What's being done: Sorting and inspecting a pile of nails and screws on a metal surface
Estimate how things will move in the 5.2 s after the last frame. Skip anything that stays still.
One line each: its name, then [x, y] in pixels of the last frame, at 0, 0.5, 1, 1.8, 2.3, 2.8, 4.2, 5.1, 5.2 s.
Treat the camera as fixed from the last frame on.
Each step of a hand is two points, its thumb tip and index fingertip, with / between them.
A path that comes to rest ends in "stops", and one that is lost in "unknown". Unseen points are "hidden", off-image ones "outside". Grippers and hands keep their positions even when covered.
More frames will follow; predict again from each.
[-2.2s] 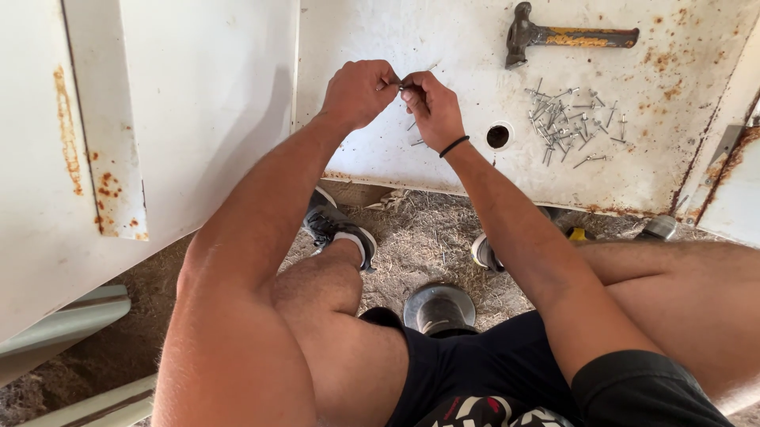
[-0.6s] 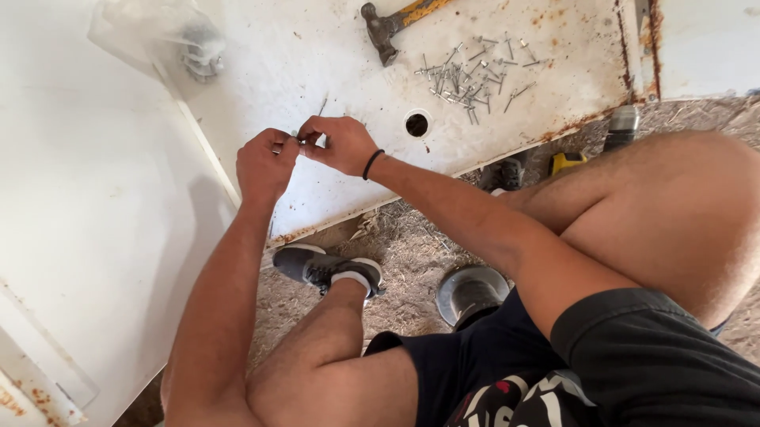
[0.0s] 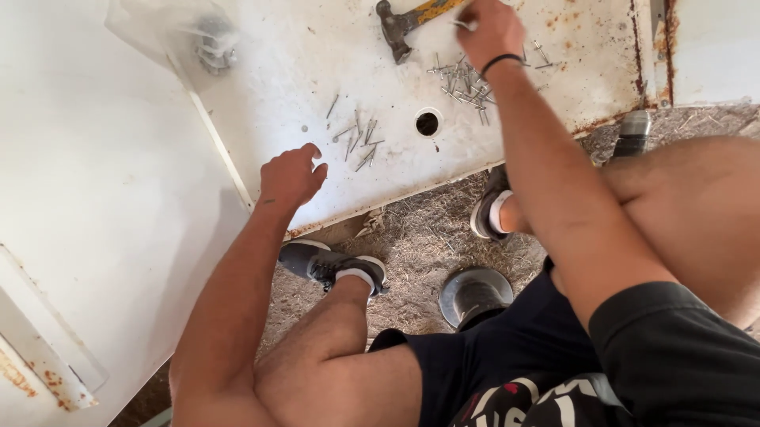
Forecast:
silver rivet nail: [332, 106] [332, 106] hidden hidden [334, 107] [355, 71] [322, 117] [310, 115] [309, 113]
left hand: [321, 166]/[316, 159] [334, 179]/[326, 183] [288, 154]/[293, 147] [297, 137]/[306, 138] [284, 157]/[297, 149] [303, 128]/[307, 113] [319, 126]/[314, 127] [305, 117]/[306, 119] [301, 115]/[304, 116]
right hand: [459, 26]/[455, 21] [419, 49]/[412, 46] [329, 132]/[323, 130] [304, 135]/[304, 133] [338, 104]/[332, 95] [356, 76]/[355, 75] [333, 111]/[336, 113] [321, 108]/[323, 108] [319, 107]/[320, 105]

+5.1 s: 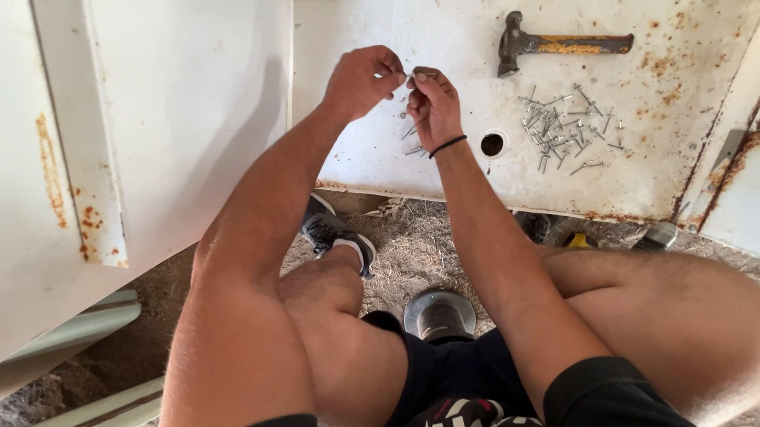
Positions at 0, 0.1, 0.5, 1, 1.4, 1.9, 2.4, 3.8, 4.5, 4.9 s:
silver rivet nail: [407, 75] [409, 72] [414, 65] [419, 81] [530, 89] [530, 102] hidden hidden hidden hidden
silver rivet nail: hidden hidden hidden hidden [413, 110] [405, 99] [397, 89] [395, 92] [389, 84] [394, 82]
left hand: [401, 75]/[399, 77] [399, 71]/[400, 73] [414, 69]/[412, 64] [415, 86]/[417, 75] [399, 122]/[404, 106] [393, 113]/[404, 110] [383, 94]/[383, 92] [385, 93]/[388, 98] [381, 88]/[385, 88] [398, 85]/[398, 85]
right hand: [416, 73]/[417, 74] [416, 72]/[415, 71] [412, 68]/[412, 64] [422, 84]/[420, 79] [522, 78]/[527, 74] [523, 91]/[521, 85] [422, 119]/[416, 118] [400, 93]/[408, 93] [397, 96]/[394, 86] [408, 99]/[403, 84]

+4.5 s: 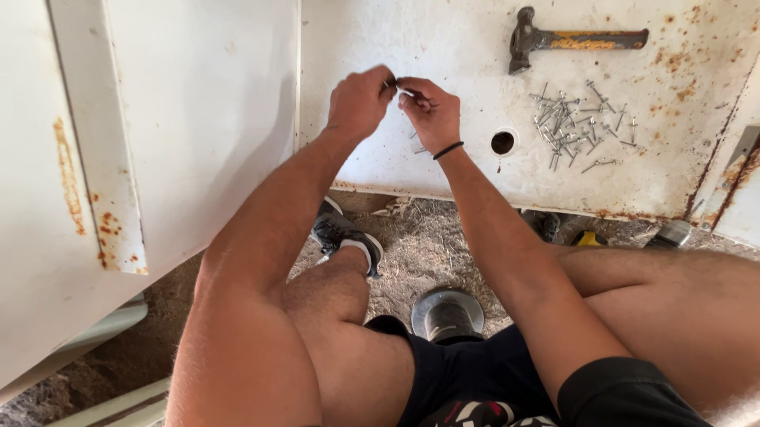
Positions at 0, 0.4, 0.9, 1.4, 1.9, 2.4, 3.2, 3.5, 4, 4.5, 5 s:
silver rivet nail: [395, 84] [400, 82] [455, 90] hidden hidden hidden hidden hidden hidden hidden hidden
small bunch of silver rivet nails: [418, 140] [418, 140] [418, 140] [418, 140] [418, 140] [441, 135] [411, 117] [417, 118] [419, 102] hidden hidden
left hand: [387, 88]/[391, 88] [405, 86]/[405, 86] [432, 94]/[432, 78] [416, 133]/[418, 119] [409, 122]/[415, 115] [405, 128]/[412, 133] [419, 109]/[422, 126] [418, 115]/[424, 131] [422, 91]/[417, 106] [425, 90]/[417, 105] [417, 105]/[414, 111]
right hand: [403, 97]/[400, 86] [414, 100]/[410, 84] [445, 94]/[460, 73] [564, 90]/[581, 77] [450, 129]/[432, 106] [454, 134]/[462, 132] [419, 113]/[422, 106] [429, 118]/[432, 112] [422, 104]/[428, 105] [426, 164]/[424, 121] [431, 143]/[437, 132]

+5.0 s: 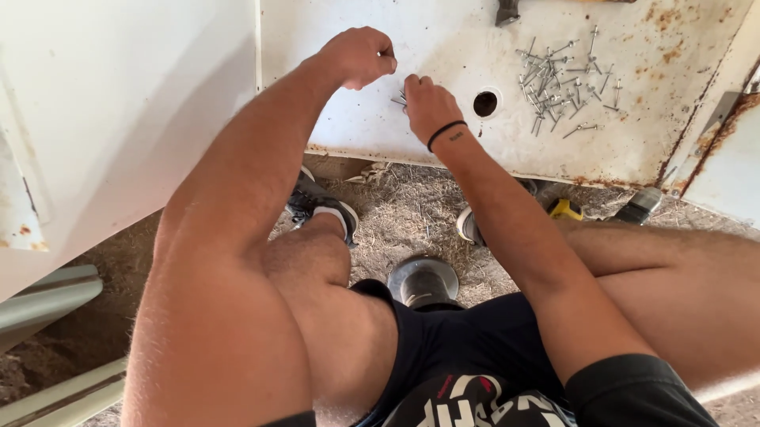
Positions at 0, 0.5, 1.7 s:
left hand: [391, 61]/[388, 68] [382, 70]/[380, 77] outside/[404, 33]
right hand: [406, 106]/[413, 94] [409, 103]/[415, 92] [380, 20]/[372, 31]

